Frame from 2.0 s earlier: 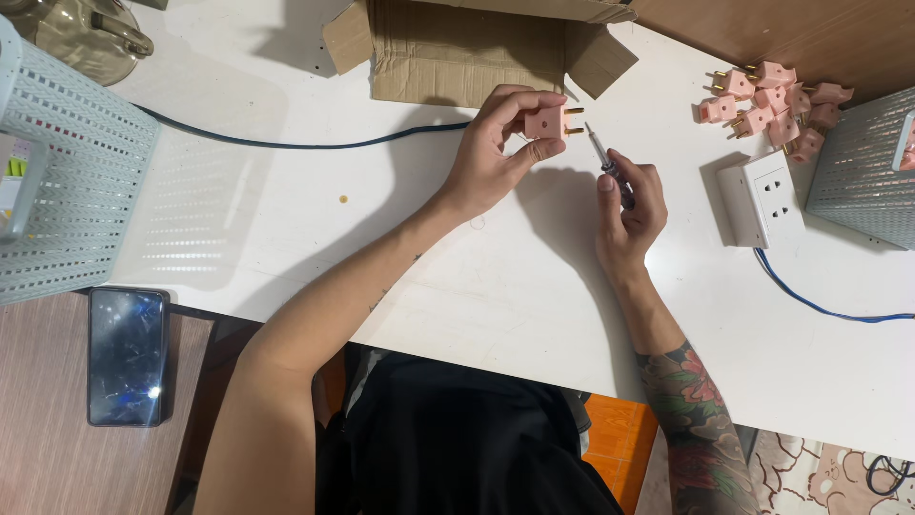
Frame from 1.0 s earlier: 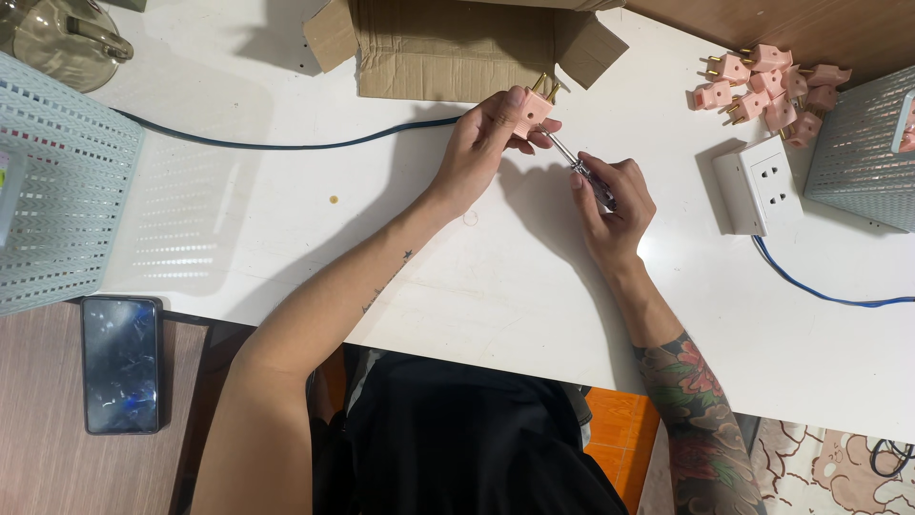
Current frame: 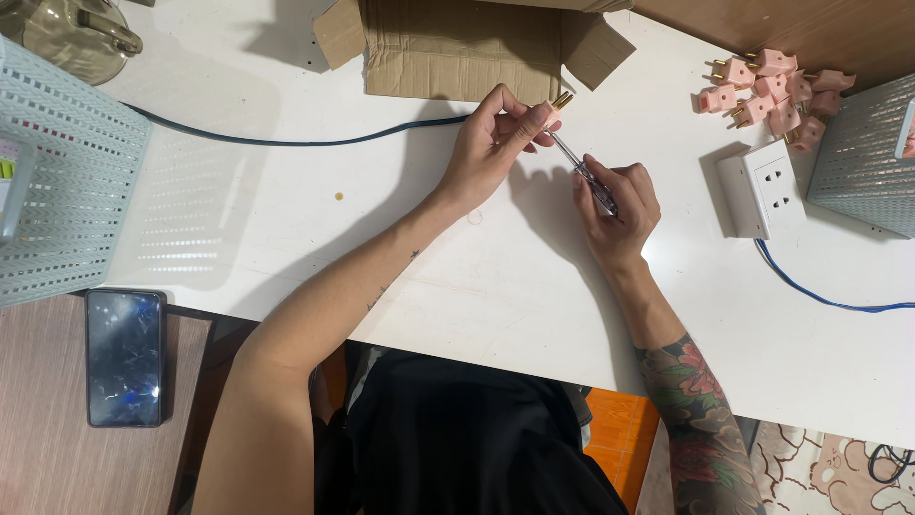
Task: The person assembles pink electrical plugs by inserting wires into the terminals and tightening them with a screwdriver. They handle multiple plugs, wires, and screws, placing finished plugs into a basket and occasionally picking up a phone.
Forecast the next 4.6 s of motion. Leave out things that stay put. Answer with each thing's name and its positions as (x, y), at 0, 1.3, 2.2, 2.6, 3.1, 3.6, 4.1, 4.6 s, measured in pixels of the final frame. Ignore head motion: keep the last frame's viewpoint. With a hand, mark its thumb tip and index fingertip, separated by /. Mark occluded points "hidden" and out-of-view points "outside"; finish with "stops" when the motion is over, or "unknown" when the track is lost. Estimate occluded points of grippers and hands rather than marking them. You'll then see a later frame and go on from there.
pink two-pin plug: (546, 116) (558, 115) (561, 111) (552, 114) (554, 115) (558, 120) (560, 129) (569, 151)
clear-handled tester screwdriver: (583, 170) (588, 166) (588, 169) (591, 167) (593, 167) (621, 147) (660, 130) (634, 142)
left hand: (544, 114)/(521, 129) (547, 128)/(549, 101) (553, 121)/(566, 91) (538, 116)/(563, 102) (540, 115)/(566, 101) (559, 140)/(561, 92) (559, 145)/(565, 103) (564, 166)/(569, 136)
right hand: (582, 172)/(590, 162) (586, 174)/(590, 163) (584, 174)/(587, 162) (593, 172)/(588, 164) (593, 172)/(590, 165) (621, 164)/(627, 137) (656, 145)/(665, 126) (641, 149)/(651, 125)

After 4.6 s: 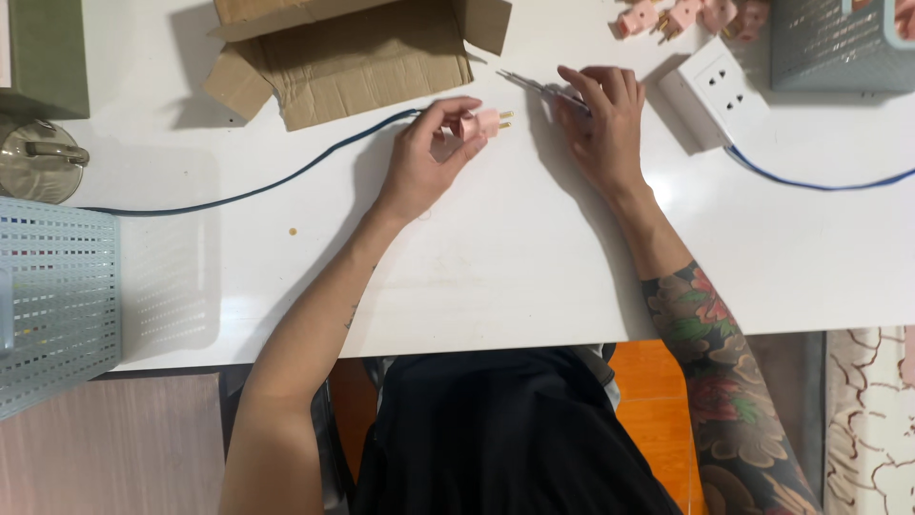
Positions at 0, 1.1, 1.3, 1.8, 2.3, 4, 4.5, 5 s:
pink two-pin plug: (480, 124) (469, 115) (497, 139) (502, 137) (506, 133) hidden hidden hidden
left hand: (481, 140)/(475, 110) (472, 130)/(457, 108) (499, 156)/(493, 140) (503, 154)/(500, 124) (502, 156)/(501, 111) unknown
right hand: (563, 97)/(561, 71) (530, 134)/(527, 108) (520, 137)/(499, 145) (519, 138)/(511, 122) (526, 133)/(513, 124) stops

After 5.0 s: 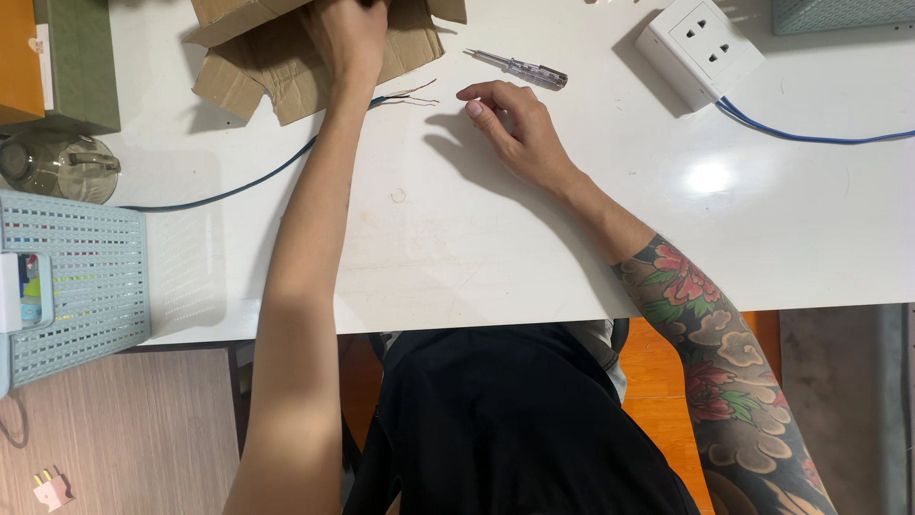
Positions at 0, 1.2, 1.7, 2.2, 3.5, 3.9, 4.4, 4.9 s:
pink two-pin plug: hidden (521, 67) (492, 109) (490, 106) (471, 119) stops
right hand: (471, 106)/(461, 102) (512, 85)/(529, 46) (488, 131)/(496, 92) (495, 130)/(496, 90) (501, 123)/(501, 114) (500, 127)/(496, 121) stops

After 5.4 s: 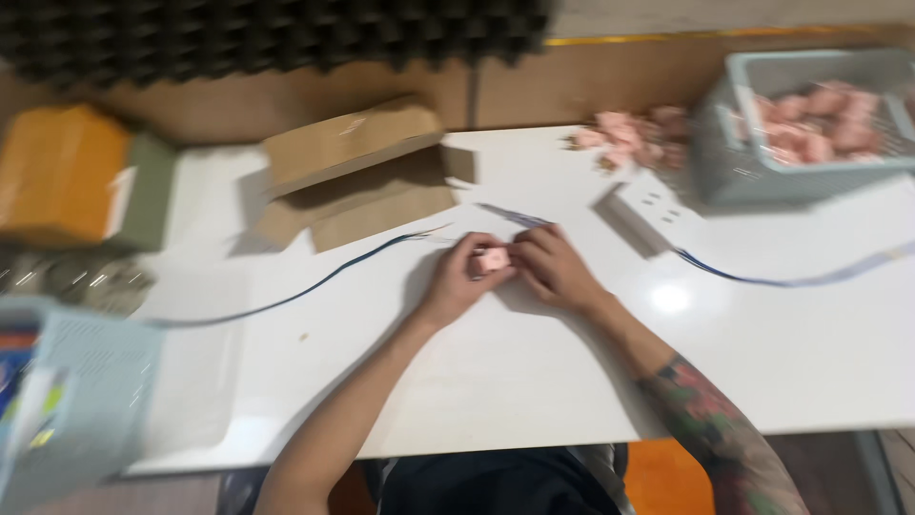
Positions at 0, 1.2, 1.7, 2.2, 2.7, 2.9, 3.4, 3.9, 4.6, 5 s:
clear-handled tester screwdriver: (516, 216) (515, 218) (526, 213) (502, 240) (500, 242) (501, 246) (495, 245) (501, 237) (493, 251) (495, 247)
pink two-pin plug: (492, 260) (476, 242) (450, 221) (451, 222) (451, 220) (451, 224) (449, 222) (456, 226) (472, 244) (477, 240)
left hand: (511, 273)/(497, 244) (496, 254)/(483, 225) (437, 216)/(449, 200) (439, 217)/(447, 198) (450, 224)/(447, 197) (455, 228)/(448, 201) (452, 227)/(445, 201) (456, 230)/(453, 204) (468, 230)/(478, 215) (475, 239)/(486, 221)
right hand: (513, 269)/(504, 255) (518, 234)/(527, 214) (531, 228)/(538, 216) (514, 250)/(511, 236) (513, 257)/(505, 240) (510, 256)/(501, 240) (508, 255)/(500, 240) (513, 244)/(508, 233) (509, 254)/(505, 243) (509, 256)/(504, 244)

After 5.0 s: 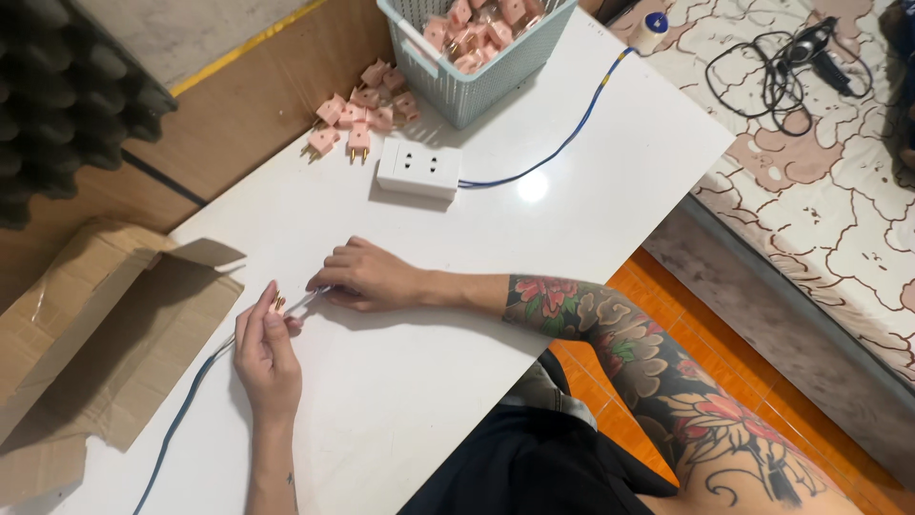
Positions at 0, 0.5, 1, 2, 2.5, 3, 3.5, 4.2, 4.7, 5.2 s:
clear-handled tester screwdriver: (310, 298) (316, 294) (316, 287) (317, 287) (307, 252) (319, 263) (329, 257) (322, 260) (310, 283) (309, 290)
pink two-pin plug: (276, 313) (268, 321) (268, 314) (268, 315) (267, 312) (300, 312) (318, 308) (240, 310) stops
left hand: (270, 316)/(273, 288) (281, 315)/(270, 304) (286, 316)/(265, 311) (296, 318)/(255, 301) (287, 318)/(252, 304) (319, 315)/(290, 295) (316, 316)/(308, 299) (229, 324)/(219, 296) (227, 322)/(223, 293) (237, 321)/(231, 292)
right hand: (326, 297)/(313, 290) (324, 297)/(316, 287) (325, 292)/(319, 282) (327, 290)/(319, 282) (321, 260)/(306, 242) (319, 275)/(306, 254) (311, 332)/(288, 298) (337, 267)/(327, 255) (315, 289)/(311, 281) (314, 293)/(308, 286)

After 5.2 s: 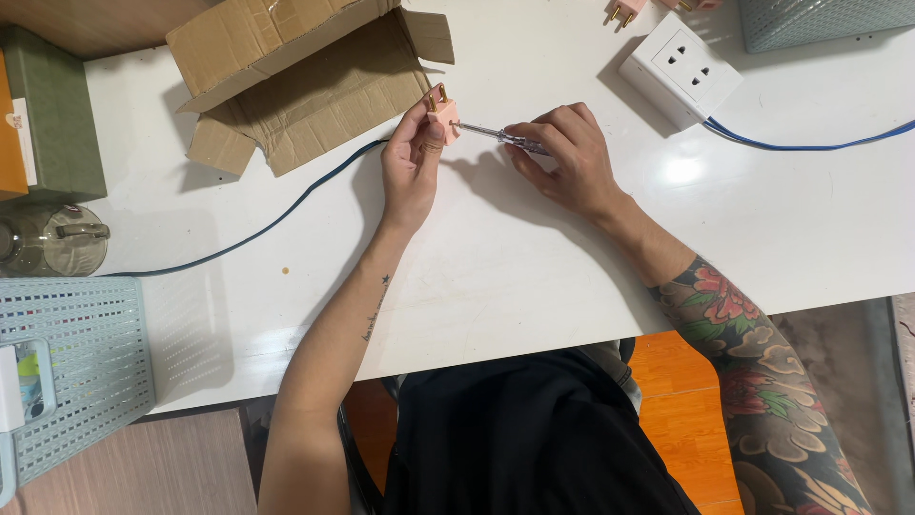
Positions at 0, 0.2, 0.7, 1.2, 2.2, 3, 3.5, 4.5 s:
clear-handled tester screwdriver: (505, 136) (504, 140) (504, 144) (504, 147) (504, 142) (507, 137) (519, 121) (506, 116)
pink two-pin plug: (445, 120) (444, 121) (445, 121) (445, 121) (446, 120) (447, 124) (446, 118) (477, 151)
left hand: (438, 124)/(439, 93) (436, 124)/(437, 92) (433, 124)/(434, 91) (435, 125)/(434, 93) (444, 130)/(437, 96) (433, 124)/(438, 95) (447, 129)/(436, 90) (468, 151)/(460, 97)
right hand: (509, 142)/(513, 131) (509, 143)/(510, 135) (509, 144)/(510, 137) (506, 147)/(510, 143) (507, 148)/(508, 139) (511, 144)/(509, 133) (520, 131)/(517, 113) (486, 181)/(492, 124)

